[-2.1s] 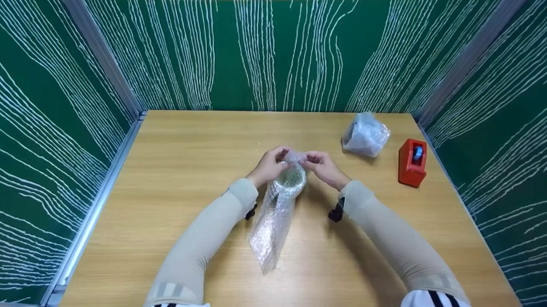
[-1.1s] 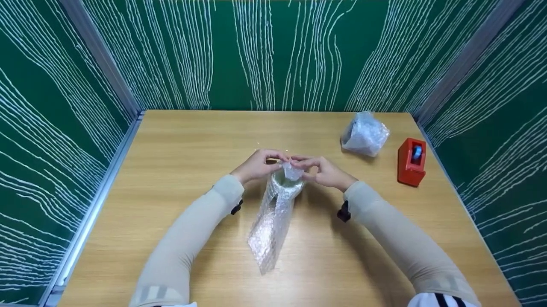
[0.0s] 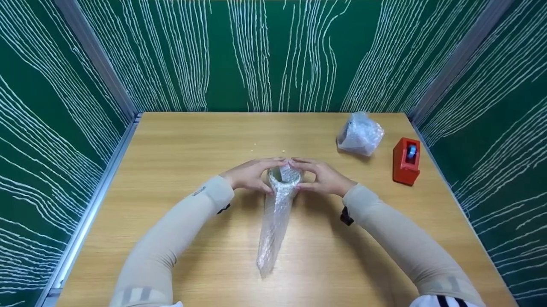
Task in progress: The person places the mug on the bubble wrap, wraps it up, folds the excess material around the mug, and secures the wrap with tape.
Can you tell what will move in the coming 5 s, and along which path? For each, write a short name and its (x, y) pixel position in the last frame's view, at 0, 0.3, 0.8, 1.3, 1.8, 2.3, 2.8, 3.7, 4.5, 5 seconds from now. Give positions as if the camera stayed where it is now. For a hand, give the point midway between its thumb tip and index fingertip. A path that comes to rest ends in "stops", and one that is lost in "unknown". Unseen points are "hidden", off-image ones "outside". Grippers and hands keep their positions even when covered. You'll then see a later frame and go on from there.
clear bubble wrap sheet: (277, 213) (280, 210) (283, 202) (289, 199) (289, 198) (288, 194) (288, 191) (287, 191) (289, 174) (290, 174)
right hand: (302, 173) (304, 170) (301, 166) (299, 169) (298, 167) (299, 167) (308, 187) (298, 215) (307, 187) (308, 168)

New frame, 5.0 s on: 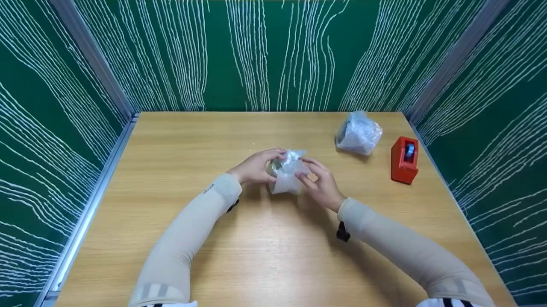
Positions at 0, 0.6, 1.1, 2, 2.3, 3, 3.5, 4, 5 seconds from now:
right hand: (307, 168) (307, 167) (309, 163) (310, 160) (311, 158) (330, 159) (355, 156) (382, 153) (417, 156)

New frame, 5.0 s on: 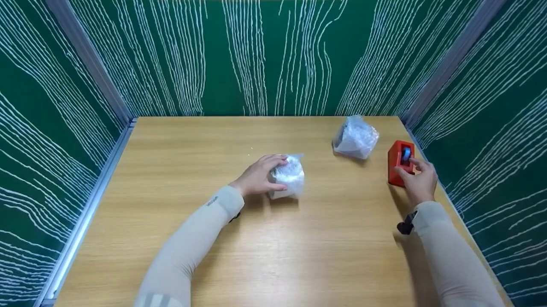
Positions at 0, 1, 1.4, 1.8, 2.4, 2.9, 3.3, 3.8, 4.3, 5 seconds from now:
right hand: (414, 160) (411, 165) (411, 165) (420, 161) (420, 169) (418, 176) (416, 179) (415, 177) (418, 177) (415, 173)

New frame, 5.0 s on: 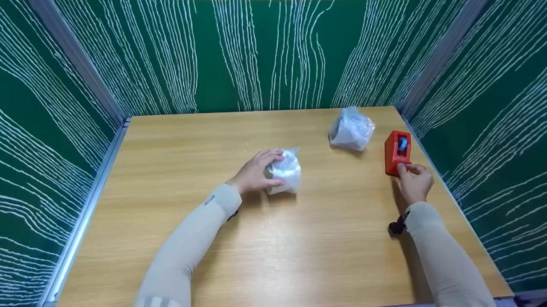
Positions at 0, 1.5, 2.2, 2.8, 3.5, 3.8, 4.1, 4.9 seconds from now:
strip of clear tape: (403, 165) (404, 168) (398, 160) (382, 151) (359, 145) (348, 145) (337, 146) (307, 154)
right hand: (412, 163) (412, 168) (407, 158) (393, 146) (368, 140) (358, 141) (347, 142) (317, 150)

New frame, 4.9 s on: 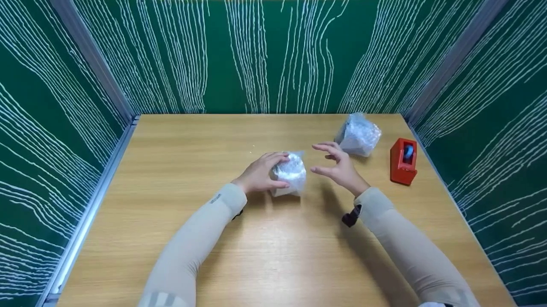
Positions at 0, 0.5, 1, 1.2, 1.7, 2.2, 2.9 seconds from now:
strip of clear tape: (313, 158) (298, 160) (292, 160) (294, 158) (297, 159) stops
right hand: (323, 155) (308, 157) (303, 156) (305, 154) (308, 154) (309, 155) (303, 160)

